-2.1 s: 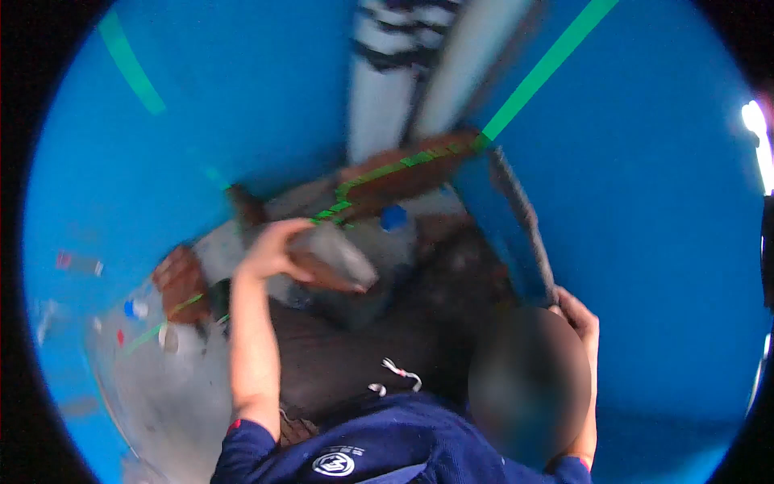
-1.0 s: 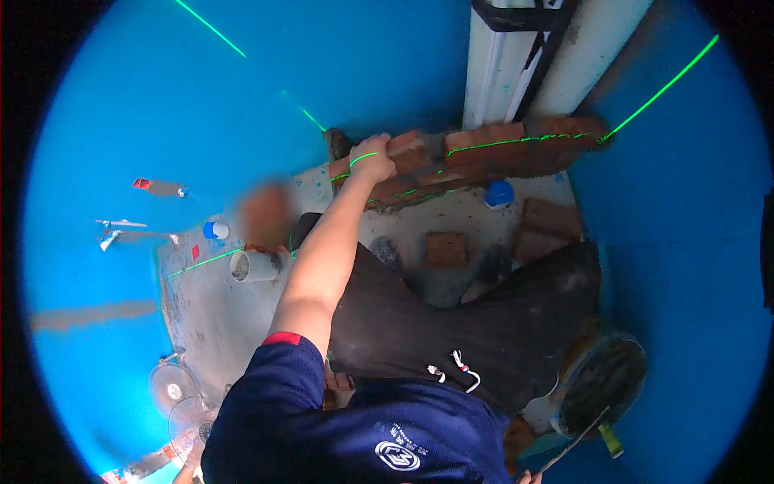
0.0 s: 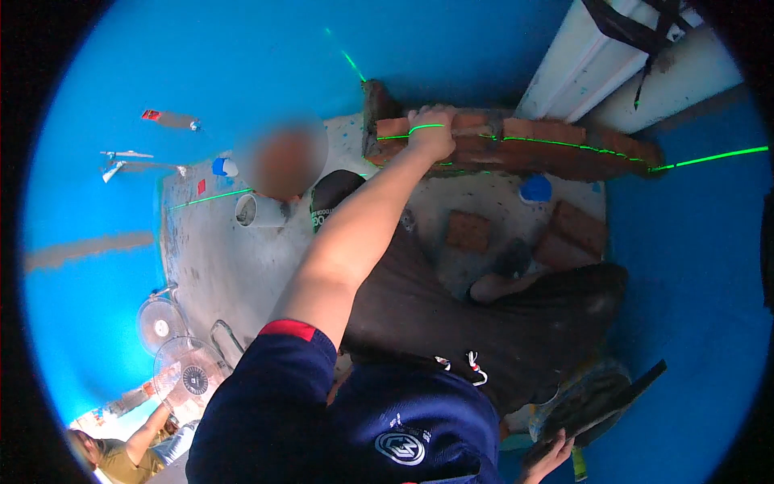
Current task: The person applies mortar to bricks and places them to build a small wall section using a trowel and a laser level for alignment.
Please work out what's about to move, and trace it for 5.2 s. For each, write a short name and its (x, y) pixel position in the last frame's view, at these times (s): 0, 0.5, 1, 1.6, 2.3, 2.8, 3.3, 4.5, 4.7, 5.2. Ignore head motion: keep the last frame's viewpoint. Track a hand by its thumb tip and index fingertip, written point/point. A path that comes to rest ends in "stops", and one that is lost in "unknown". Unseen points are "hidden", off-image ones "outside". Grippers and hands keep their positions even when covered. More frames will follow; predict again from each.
red clay brick: (452, 123) (461, 126) (461, 126) (446, 124) (441, 130) (433, 128) (439, 123) (431, 127) stops
metal bricklaying trowel: (614, 405) (647, 372) (649, 316) (540, 202) (533, 103) (503, 149) (502, 145) (520, 146) (508, 136) (509, 146)
left hand: (445, 139)/(452, 116) (454, 138)/(458, 119) (454, 141)/(458, 115) (438, 130)/(422, 88) (415, 118)/(423, 129) (435, 123)/(435, 137) (435, 121)/(436, 135) (430, 131)/(400, 139) stops
right hand: (562, 437)/(565, 427) (586, 412)/(582, 404) (572, 381)/(564, 393) (529, 293)/(522, 291) (567, 223)/(565, 223) (556, 210)/(570, 219) (557, 192)/(569, 199) (573, 191)/(585, 195) (568, 191)/(575, 195) (573, 200)/(583, 199)

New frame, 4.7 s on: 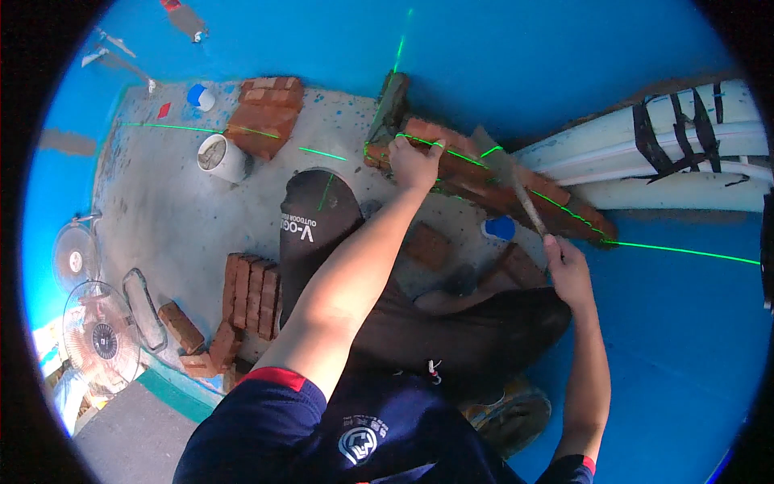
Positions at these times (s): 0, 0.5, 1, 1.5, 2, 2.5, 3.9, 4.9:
metal bricklaying trowel: (514, 179) (511, 187) (505, 228) (509, 214) (528, 217) (596, 224) (531, 443) (472, 449)
left hand: (442, 145)/(408, 140) (437, 143)/(407, 139) (435, 144)/(406, 139) (429, 141)/(410, 137) (434, 143)/(412, 141) (425, 138)/(389, 136) (424, 211)/(423, 206) (479, 349)/(492, 333)
right hand: (551, 240)/(549, 244) (551, 248)/(555, 248) (537, 256)/(548, 254) (540, 245)/(552, 238) (558, 254)/(569, 251) (599, 281)/(600, 286) (509, 461)/(491, 464) (457, 479)/(457, 475)

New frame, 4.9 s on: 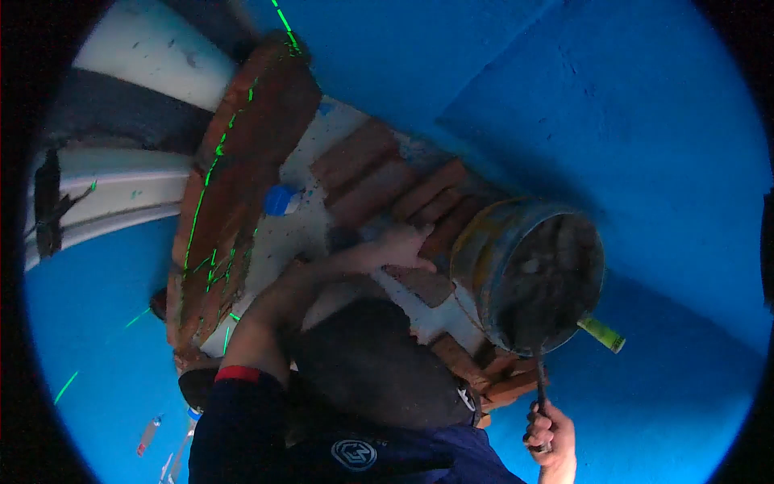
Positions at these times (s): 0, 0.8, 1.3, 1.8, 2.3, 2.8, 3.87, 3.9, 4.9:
red clay brick: (432, 214) (384, 205) (175, 430) (178, 465) (160, 388) (161, 337) (141, 395) (136, 400) (170, 458)
metal bricklaying trowel: (539, 357) (533, 337) (552, 349) hidden hidden hidden (577, 319) (574, 321) (528, 311)
left hand: (431, 267)/(425, 229) (371, 204)/(355, 170) (150, 461)/(179, 374) outside/(160, 442) (155, 384)/(152, 373) (159, 331)/(155, 326) (142, 415)/(141, 394) (138, 422)/(135, 401) outside/(146, 437)
right hand: (550, 404)/(541, 408) (539, 379)/(534, 389) (554, 374)/(555, 389) (576, 351)/(574, 364) (576, 341)/(573, 352) (584, 365)/(579, 377) (587, 365)/(589, 363) (588, 361)/(591, 358) (554, 362)/(545, 373)

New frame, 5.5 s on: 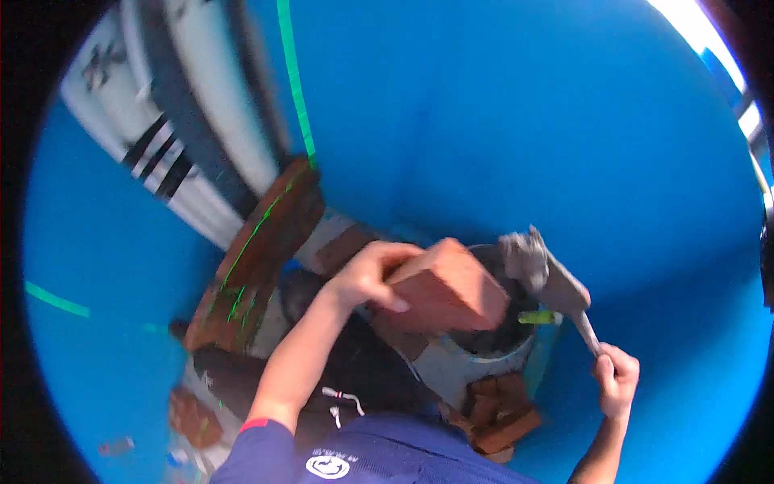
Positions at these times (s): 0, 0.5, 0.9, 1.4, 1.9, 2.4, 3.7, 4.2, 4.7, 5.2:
red clay brick: (441, 290) (466, 330) (451, 287) (457, 301) (452, 307) (411, 275) (434, 246) (433, 241) (420, 237) (438, 234)
metal bricklaying trowel: (568, 296) (548, 267) (574, 297) (521, 312) (537, 295) (514, 337) hidden (540, 315) (517, 305) (508, 300)
left hand: (405, 313)/(433, 263) (442, 337)/(467, 298) (414, 315)/(435, 264) (440, 322)/(455, 277) (425, 326)/(445, 281) (395, 305)/(405, 254) (430, 248)/(424, 226) (420, 246)/(428, 238) (421, 248)/(401, 223) (454, 249)/(431, 219)
right hand: (602, 357)/(595, 358) (600, 359)/(605, 348) (591, 365)/(593, 355) (556, 381)/(560, 362) (581, 369)/(585, 350) (552, 371)/(557, 376) (533, 349)/(532, 350) (541, 361)/(533, 361) (498, 386)/(493, 373) (463, 372)/(484, 355)

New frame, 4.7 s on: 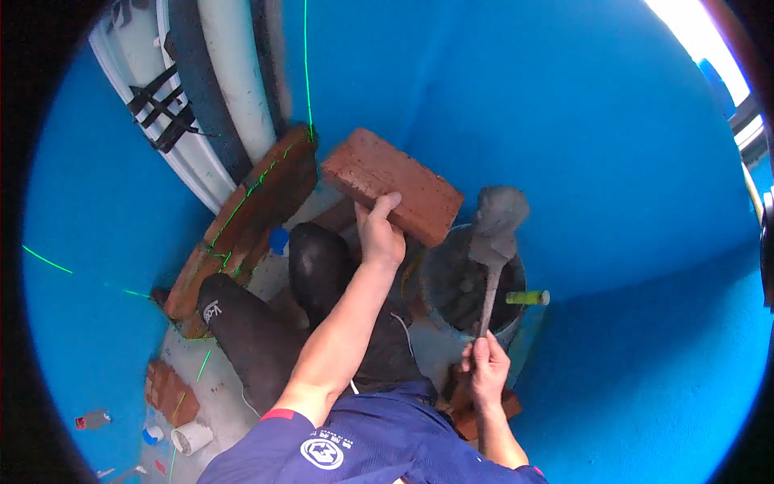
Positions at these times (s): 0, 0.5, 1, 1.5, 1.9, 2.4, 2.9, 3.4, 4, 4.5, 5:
red clay brick: (393, 186) (411, 174) (408, 176) (399, 180) (388, 182) (402, 196) (402, 194) (402, 193) (392, 185) (150, 259) (142, 329)
metal bricklaying trowel: (493, 257) (484, 250) (488, 289) (489, 252) (513, 256) (508, 256) (505, 265) (494, 274) (486, 247) (468, 247) (430, 220)
left hand: (395, 196)/(374, 176) (427, 186)/(404, 162) (417, 187)/(394, 163) (407, 191)/(388, 163) (389, 196)/(380, 169) (398, 207)/(395, 181) (411, 198)/(395, 178) (407, 189)/(399, 179) (389, 180)/(392, 169) (141, 275)/(143, 247) (141, 326)/(138, 320)
right hand: (480, 341)/(474, 328) (443, 327)/(463, 308) (460, 359)/(477, 342) (484, 331)/(493, 310) (522, 332)/(527, 312) (541, 330)/(545, 307) (555, 352)/(553, 324) (540, 371)/(545, 349) (471, 342)/(478, 320) (460, 324)/(470, 304) (437, 291)/(446, 271)

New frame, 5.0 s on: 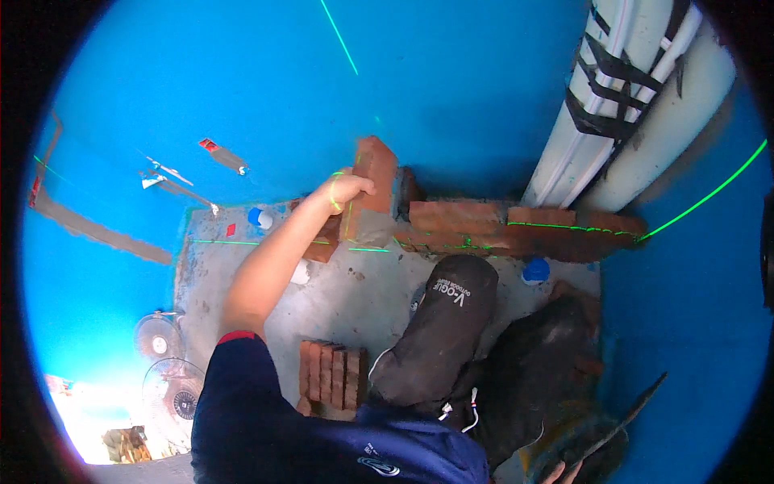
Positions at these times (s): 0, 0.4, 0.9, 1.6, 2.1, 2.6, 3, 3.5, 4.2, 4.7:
red clay brick: (371, 190) (383, 193) (383, 195) (397, 190) (407, 186) (405, 184) (408, 185) (411, 183) (394, 187) (402, 194)
metal bricklaying trowel: (622, 425) (615, 408) (611, 384) (640, 360) (528, 285) (439, 278) (439, 251) (439, 248) (436, 263) (469, 183)
left hand: (375, 189)/(377, 179) (391, 190)/(383, 190) (388, 193)/(381, 191) (405, 189)/(397, 190) (412, 185)/(404, 184) (409, 182)/(397, 177) (412, 182)/(397, 180) (414, 179)/(403, 178) (401, 189)/(384, 181) (405, 181)/(397, 182)
right hand: (565, 463)/(581, 457) (561, 454)/(577, 449) (557, 445)/(574, 438) (587, 434)/(599, 428) (550, 368)/(563, 356) (480, 290)/(490, 280) (470, 264)/(482, 255) (467, 264)/(478, 255) (492, 278)/(512, 267) (510, 194)/(494, 203)

